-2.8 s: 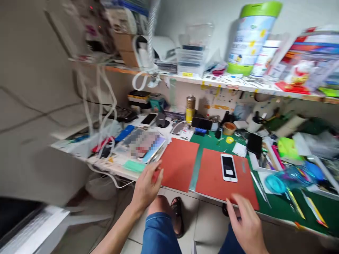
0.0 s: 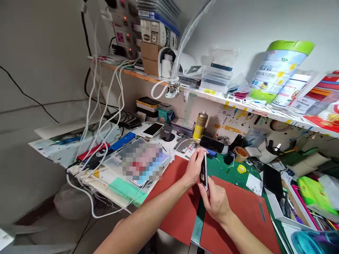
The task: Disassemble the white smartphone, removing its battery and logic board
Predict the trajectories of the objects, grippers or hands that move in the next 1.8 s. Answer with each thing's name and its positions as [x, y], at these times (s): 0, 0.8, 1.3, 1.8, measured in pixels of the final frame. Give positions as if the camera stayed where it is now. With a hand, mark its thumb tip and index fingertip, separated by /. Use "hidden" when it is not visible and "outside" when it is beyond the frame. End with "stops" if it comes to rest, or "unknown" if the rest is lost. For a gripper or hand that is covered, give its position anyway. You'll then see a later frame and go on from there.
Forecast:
right hand: [202, 186]/[200, 178] [212, 177]/[206, 183] [203, 186]/[206, 175] [202, 189]/[207, 176]

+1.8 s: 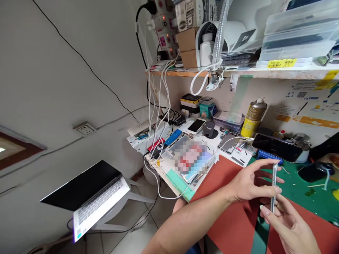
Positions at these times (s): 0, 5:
white smartphone: [274, 188] [282, 186]
left hand: [288, 199]/[280, 162] [288, 218]/[275, 174]

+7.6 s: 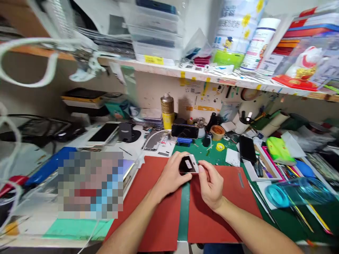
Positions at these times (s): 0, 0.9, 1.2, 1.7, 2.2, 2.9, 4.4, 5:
white smartphone: [188, 164] [177, 168] [181, 170] [180, 170] [180, 170] [181, 168] [191, 208] [191, 211]
thin gray metal blade: hidden hidden hidden hidden hidden [253, 68] [203, 222] [203, 223]
left hand: [188, 173]/[191, 157] [185, 167]/[178, 155] [187, 171]/[183, 155] [186, 171]/[182, 154] [185, 171]/[181, 153] [188, 170]/[180, 152] [190, 214]/[190, 192] [192, 213]/[190, 193]
right hand: [202, 170]/[198, 164] [240, 181]/[238, 180] [241, 182]/[238, 182] [279, 75]/[275, 82] unknown

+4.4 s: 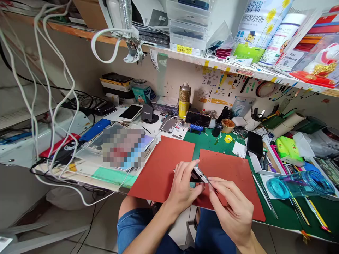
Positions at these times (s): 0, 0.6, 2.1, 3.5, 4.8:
white smartphone: [198, 175] [198, 176] [188, 174] [182, 175] [179, 172]
thin gray metal blade: [208, 181] [208, 182] [199, 181] [192, 184] [188, 180]
left hand: [196, 181]/[199, 162] [197, 180]/[199, 161] [193, 181]/[196, 179] [177, 176]/[186, 170] [180, 171]/[177, 167]
right hand: [215, 190]/[208, 186] [213, 186]/[207, 184] [202, 187]/[201, 183] [194, 184]/[187, 183] [194, 180]/[189, 184]

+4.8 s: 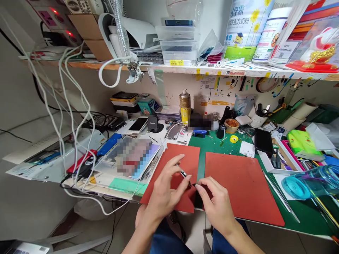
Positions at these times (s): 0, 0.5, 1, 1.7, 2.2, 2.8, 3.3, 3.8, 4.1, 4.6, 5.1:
white smartphone: [184, 177] [179, 176] [186, 176] [191, 177] [191, 178] [185, 171] stops
thin gray metal blade: [194, 185] [196, 188] [197, 191] [204, 187] [205, 187] [206, 187] [198, 182] [195, 181] [194, 182] stops
left hand: [185, 176]/[182, 172] [176, 158]/[178, 157] [191, 182]/[188, 174] [192, 187]/[196, 182] [189, 187]/[196, 182] [185, 180]/[191, 173] [183, 177]/[189, 172] [188, 177]/[189, 171] stops
right hand: [200, 184]/[196, 188] [178, 184]/[180, 191] [201, 195]/[195, 199] [210, 192]/[203, 190] [205, 201]/[200, 190] [212, 193]/[205, 191] [202, 187]/[194, 184] [199, 188]/[192, 183] [197, 191]/[192, 184] [199, 188]/[191, 186] [194, 196]/[190, 186]

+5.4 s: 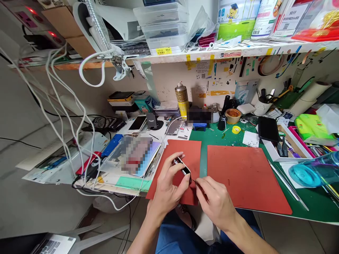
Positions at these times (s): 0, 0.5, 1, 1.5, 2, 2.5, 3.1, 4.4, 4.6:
white smartphone: [182, 168] [179, 175] [178, 180] [170, 189] [177, 196] [192, 187] [191, 191] [193, 184] [194, 184]
thin gray metal blade: [194, 182] [246, 157] [251, 159] stops
left hand: [186, 173]/[187, 167] [184, 178]/[181, 172] [183, 181]/[168, 172] [179, 191]/[162, 177] [170, 224]/[169, 202] [192, 209]/[185, 195] [184, 178]/[195, 167] [187, 169]/[188, 157] [186, 169]/[188, 156]
right hand: [200, 184]/[193, 183] [248, 157]/[245, 158] [190, 193]/[179, 179] [179, 192]/[169, 190] [187, 211]/[174, 204] [215, 198]/[197, 193] [205, 177]/[200, 175] [196, 173]/[197, 174] [195, 173]/[197, 173]

